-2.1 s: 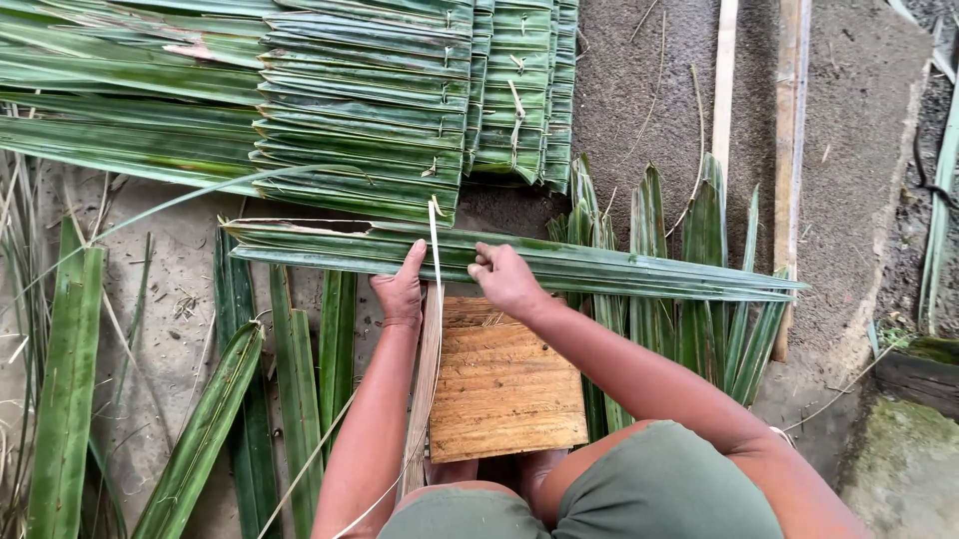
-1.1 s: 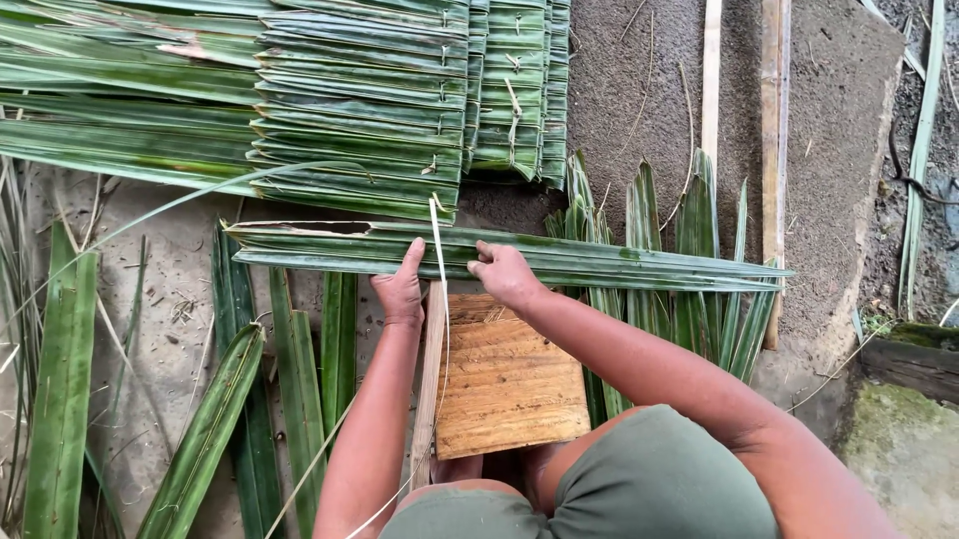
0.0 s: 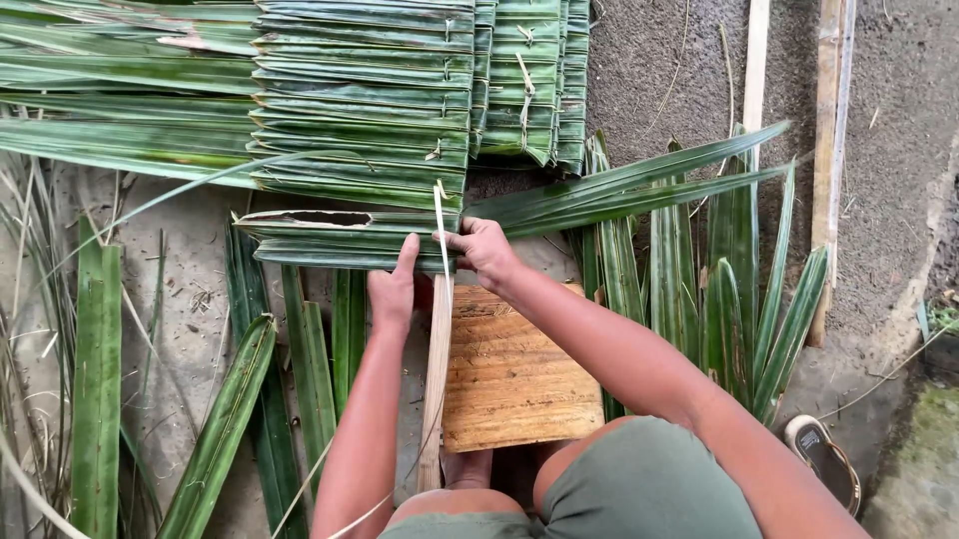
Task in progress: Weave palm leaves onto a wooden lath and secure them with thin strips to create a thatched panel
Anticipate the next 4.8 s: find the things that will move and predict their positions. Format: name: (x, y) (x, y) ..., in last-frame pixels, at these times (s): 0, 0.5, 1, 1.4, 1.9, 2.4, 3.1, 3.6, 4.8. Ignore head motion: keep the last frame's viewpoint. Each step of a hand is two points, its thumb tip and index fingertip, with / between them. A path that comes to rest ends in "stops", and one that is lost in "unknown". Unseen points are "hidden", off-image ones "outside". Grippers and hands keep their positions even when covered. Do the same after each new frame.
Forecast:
bunch of long green palm leaves: (382, 243) (341, 246) stops
left hand: (420, 243)/(421, 258) (259, 232)/(210, 262) (434, 231)/(418, 239) (432, 229)/(420, 238) (434, 227)/(419, 238) (433, 230)/(421, 246) (432, 224)/(421, 235) (434, 217)/(427, 239) (440, 220)/(424, 243)
right hand: (429, 237)/(436, 233) (427, 241)/(436, 238) (432, 241)/(442, 241) (440, 226)/(444, 227) (443, 218)/(448, 226) (455, 226)/(460, 233) (459, 239)/(454, 248) (460, 233)/(455, 243) (459, 254)/(459, 258)

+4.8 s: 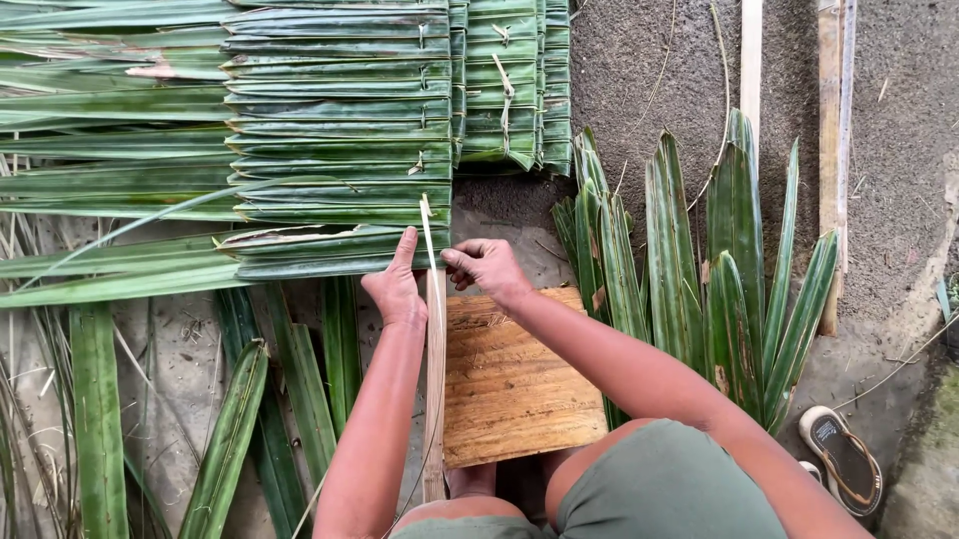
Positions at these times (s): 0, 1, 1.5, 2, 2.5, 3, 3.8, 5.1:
bunch of long green palm leaves: (315, 253) (301, 255) (297, 247) (315, 245) (307, 242) stops
long thin binding strip: (433, 277) (433, 277) outside outside (415, 477) (448, 406) (441, 399) (489, 458)
thatched leaf panel on a wooden lath: (345, 112) (337, 125) (347, 104) (363, 106) (338, 126) (336, 115) (338, 114) (338, 96)
left hand: (418, 219)/(404, 243) (407, 222)/(392, 229) (408, 219)/(395, 231) (431, 225)/(424, 242) (421, 217)/(415, 250) (388, 209)/(388, 230) (414, 202)/(398, 230) (407, 208)/(399, 223)
right hand: (442, 251)/(443, 255) (430, 227)/(434, 218) (301, 221)/(291, 201) (263, 209)/(254, 202) (409, 164)/(402, 165) (423, 216)/(427, 216) (426, 167)/(427, 143) (422, 208)/(425, 206)

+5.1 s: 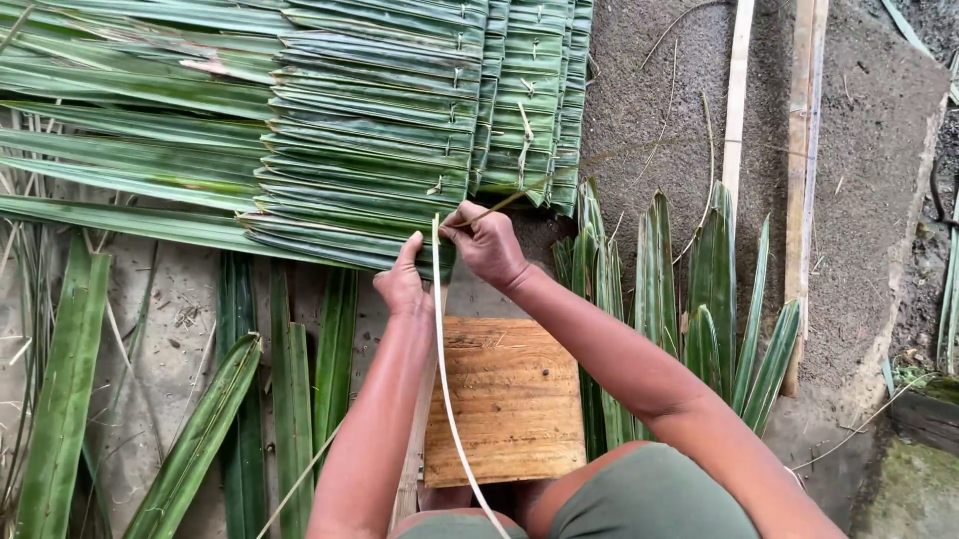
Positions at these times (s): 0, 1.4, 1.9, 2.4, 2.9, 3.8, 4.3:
bunch of long green palm leaves: (318, 240) (312, 243) (311, 242) (300, 246) stops
long thin binding strip: (472, 479) (458, 482) (286, 450) (295, 474) (343, 499) (364, 493) (394, 515)
thatched leaf panel on a wooden lath: (375, 117) (389, 88) (410, 69) (383, 96) (379, 114) (372, 113) (369, 116)
left hand: (421, 227)/(409, 240) (431, 227)/(419, 248) (431, 223)/(414, 246) (415, 238)/(407, 258) (421, 228)/(415, 252) (391, 255)/(381, 268) (377, 261)/(370, 278)
right hand: (437, 228)/(441, 226) (470, 241)/(470, 228) (432, 245)/(436, 245) (437, 255)/(439, 261) (434, 251)/(430, 263) (405, 254)/(416, 239) (412, 254)/(425, 238)

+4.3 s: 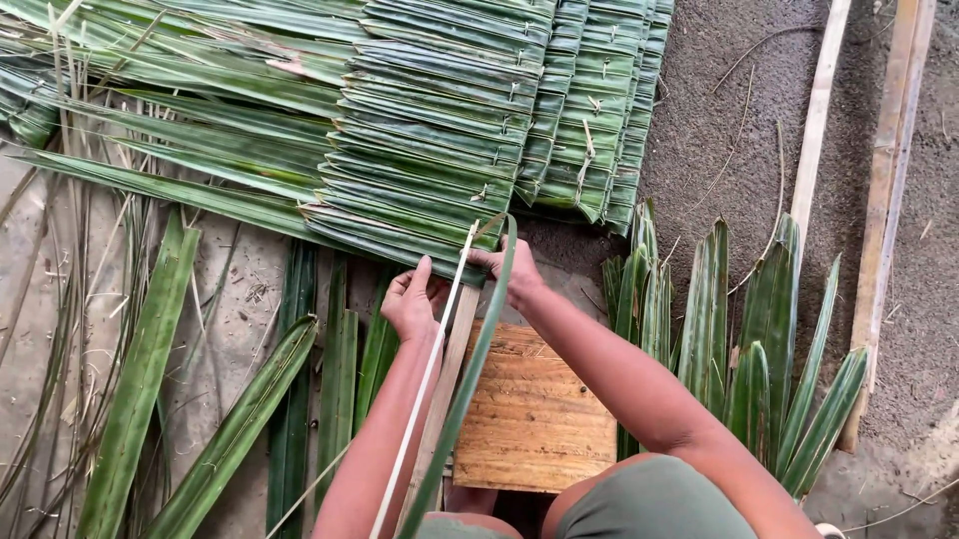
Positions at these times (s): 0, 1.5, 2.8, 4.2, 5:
long thin binding strip: (420, 502) (325, 434) (283, 444) (217, 385) (335, 455)
left hand: (429, 257)/(421, 273) (454, 245)/(440, 269) (431, 238)/(425, 245) (466, 232)/(430, 264) (454, 253)/(437, 273)
right hand: (463, 254)/(476, 240) (504, 240)/(500, 245) (448, 262)/(452, 265) (454, 249)/(458, 255) (469, 253)/(472, 259)

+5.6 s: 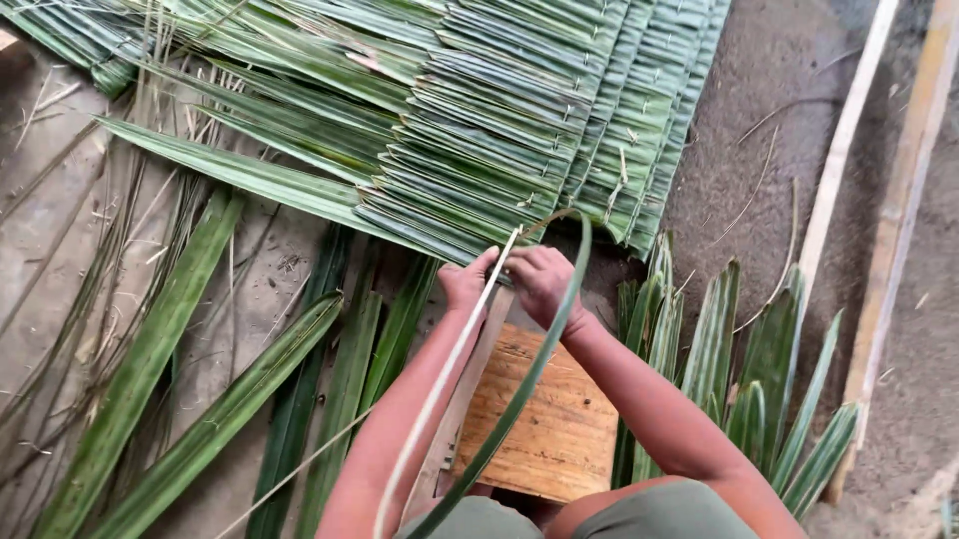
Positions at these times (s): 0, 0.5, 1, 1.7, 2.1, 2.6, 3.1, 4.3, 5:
long thin binding strip: (494, 434) (498, 392) (654, 298) (536, 268) (514, 291) (535, 252) (488, 286) (479, 318) (465, 264)
thatched leaf panel on a wooden lath: (499, 117) (486, 101) (487, 97) (487, 110) (487, 113) (486, 119) (499, 117) stops
left hand: (500, 249)/(485, 263) (498, 244)/(475, 265) (492, 251)/(457, 276) (477, 235)/(461, 260) (477, 232)/(466, 258) (492, 229)/(480, 251) (502, 235)/(484, 259) (496, 237)/(500, 254) (492, 248)/(471, 262)
right hand: (505, 267)/(502, 266) (509, 431)/(500, 421) outside (450, 216)/(448, 210) (448, 218)/(452, 211) (535, 192)/(539, 187) (503, 317)/(501, 320) (510, 307)/(503, 299) (533, 360)/(513, 325)

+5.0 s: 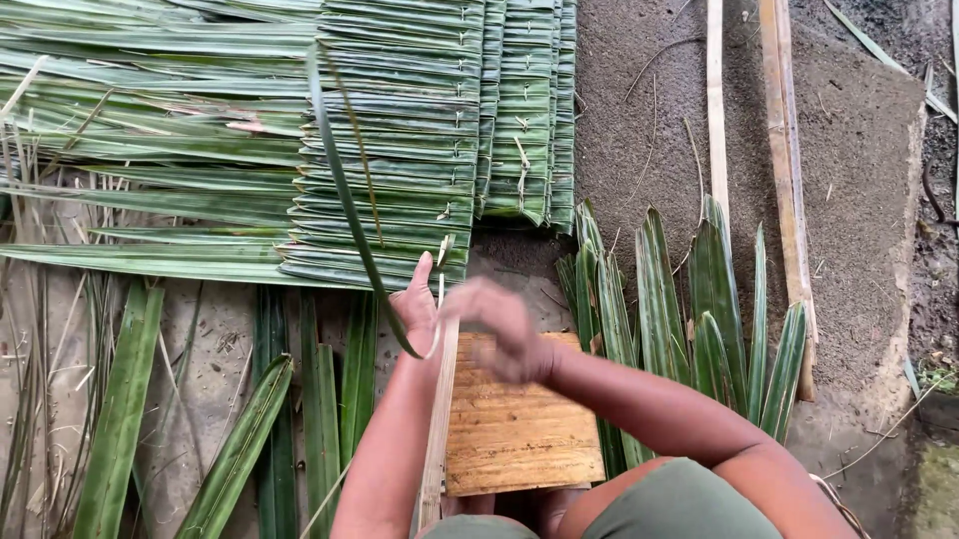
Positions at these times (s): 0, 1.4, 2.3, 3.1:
long thin binding strip: (375, 284) (329, 295) (338, 286) (318, 300)
left hand: (420, 260)/(407, 280) (427, 258)/(419, 269) (428, 257)/(415, 288) (427, 256)/(411, 261)
right hand: (466, 356)/(442, 328) (445, 225)/(415, 220) (428, 345)/(420, 343) (396, 373)/(400, 291)

